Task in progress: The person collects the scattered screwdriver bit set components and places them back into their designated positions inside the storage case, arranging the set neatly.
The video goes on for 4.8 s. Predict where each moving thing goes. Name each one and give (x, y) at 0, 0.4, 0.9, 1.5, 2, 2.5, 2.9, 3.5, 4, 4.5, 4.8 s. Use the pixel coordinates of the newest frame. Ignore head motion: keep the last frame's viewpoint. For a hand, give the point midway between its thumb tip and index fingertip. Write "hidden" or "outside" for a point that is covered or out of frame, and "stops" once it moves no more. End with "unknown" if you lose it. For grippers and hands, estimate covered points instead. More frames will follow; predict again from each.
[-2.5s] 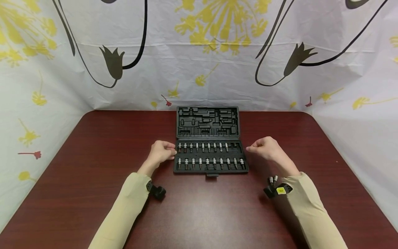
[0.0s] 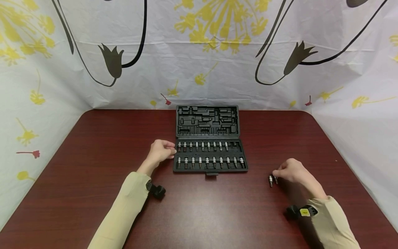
small silver socket bit: (275, 179) (270, 168) (258, 158) (245, 151) (235, 147) (232, 146) stops
right hand: (280, 176) (276, 165) (264, 157) (251, 149) (243, 144) (238, 143) (237, 144) (240, 142) (242, 142) (248, 146) (251, 147)

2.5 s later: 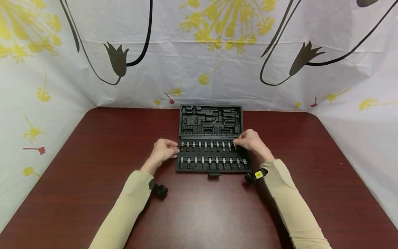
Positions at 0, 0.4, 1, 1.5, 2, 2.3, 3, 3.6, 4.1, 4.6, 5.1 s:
right hand: (241, 144) (241, 145) (243, 143) (245, 143) (252, 147) (255, 148) (263, 154) (272, 165) (281, 176) (279, 183) (275, 172)

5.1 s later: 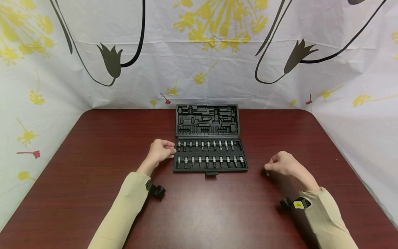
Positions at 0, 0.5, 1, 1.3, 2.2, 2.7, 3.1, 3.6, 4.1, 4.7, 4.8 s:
small silver socket bit: (267, 172) (259, 162) (252, 157) (247, 153) (237, 146) stops
left hand: (178, 149) (178, 149) (179, 149) (178, 148) (179, 148) (179, 148) (179, 148) (179, 146) (174, 109) (178, 107) (177, 106)
right hand: (272, 170) (264, 160) (257, 154) (252, 151) (243, 144) (243, 144) (245, 143) (245, 136) (243, 112) (244, 107) (245, 106)

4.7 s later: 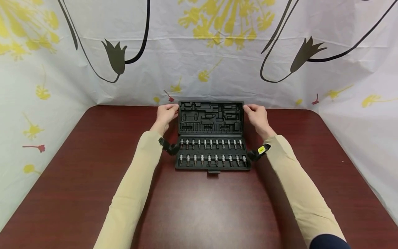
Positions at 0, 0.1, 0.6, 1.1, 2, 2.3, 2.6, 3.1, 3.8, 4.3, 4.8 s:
black plastic tool case: (212, 136) (212, 136) (213, 136) (213, 138) (214, 149) stops
left hand: (181, 105) (180, 104) (180, 104) (180, 108) (179, 137) (179, 148) (180, 154) (185, 160) (202, 165) (213, 162) (213, 162)
right hand: (248, 106) (249, 105) (254, 107) (257, 112) (259, 142) (257, 154) (256, 161) (253, 170) (219, 163) stops

